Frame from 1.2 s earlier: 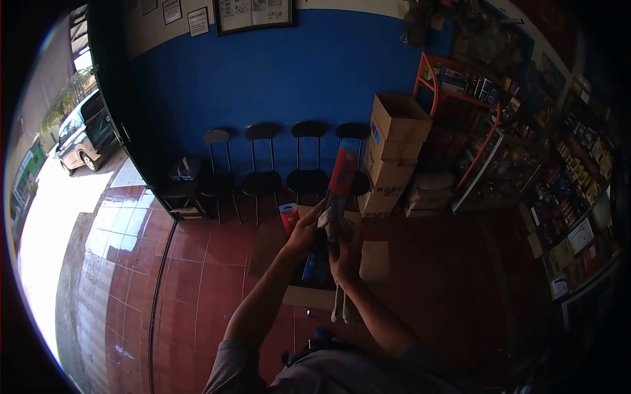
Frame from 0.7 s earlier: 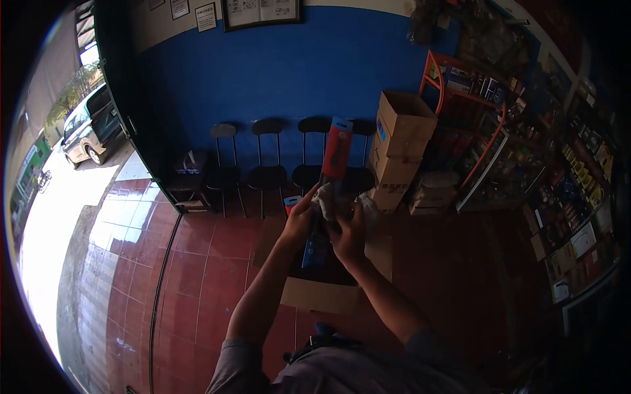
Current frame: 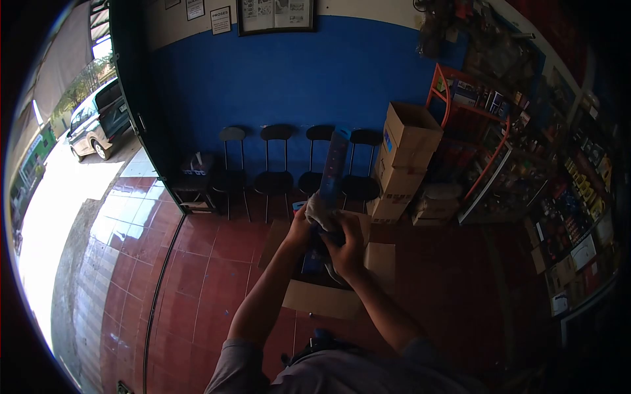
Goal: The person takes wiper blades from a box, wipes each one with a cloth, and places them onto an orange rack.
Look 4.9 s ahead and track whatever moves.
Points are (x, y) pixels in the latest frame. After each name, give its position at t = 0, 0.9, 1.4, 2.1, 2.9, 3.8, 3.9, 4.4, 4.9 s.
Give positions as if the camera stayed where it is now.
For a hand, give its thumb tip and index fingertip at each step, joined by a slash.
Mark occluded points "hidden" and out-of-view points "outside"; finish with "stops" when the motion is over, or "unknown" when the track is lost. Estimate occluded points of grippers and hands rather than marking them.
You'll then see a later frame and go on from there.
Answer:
wiper blade in red and blue package: (326, 197) (306, 177) (308, 185) (360, 238) (489, 208) (465, 155) (462, 153) (443, 181) (440, 182)
grey and dark wiping cloth: (322, 219) (296, 275) (362, 276) (354, 298) (354, 298) hidden hidden hidden hidden
left hand: (318, 207)/(319, 193) (294, 178)/(296, 163) (309, 181)/(313, 182) (358, 243)/(356, 237) (491, 216)/(486, 200) (471, 157)/(467, 140) (468, 155)/(464, 139) (449, 185)/(446, 172) (445, 186)/(442, 174)
right hand: (327, 230)/(338, 213) (307, 280)/(305, 266) (364, 273)/(370, 261) (376, 265)/(396, 225) (496, 221)/(518, 197) (470, 160)/(478, 143) (467, 157)/(474, 141) (446, 186)/(454, 172) (444, 187)/(451, 176)

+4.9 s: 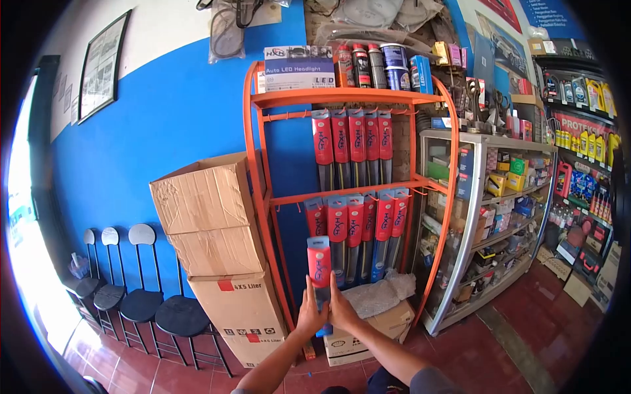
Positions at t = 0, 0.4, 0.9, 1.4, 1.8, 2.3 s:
wiper blade in red and blue package: (321, 294) (324, 259) (322, 255) stops
left hand: (326, 302)/(305, 276) (329, 266)/(310, 242) (326, 262)/(308, 238) (323, 274)/(304, 248) (328, 308)/(312, 282) (336, 319)/(318, 286)
right hand: (327, 304)/(338, 272) (327, 266)/(340, 235) (323, 264)/(335, 233) (320, 280)/(338, 244) (338, 308)/(363, 269) (365, 304)/(392, 261)

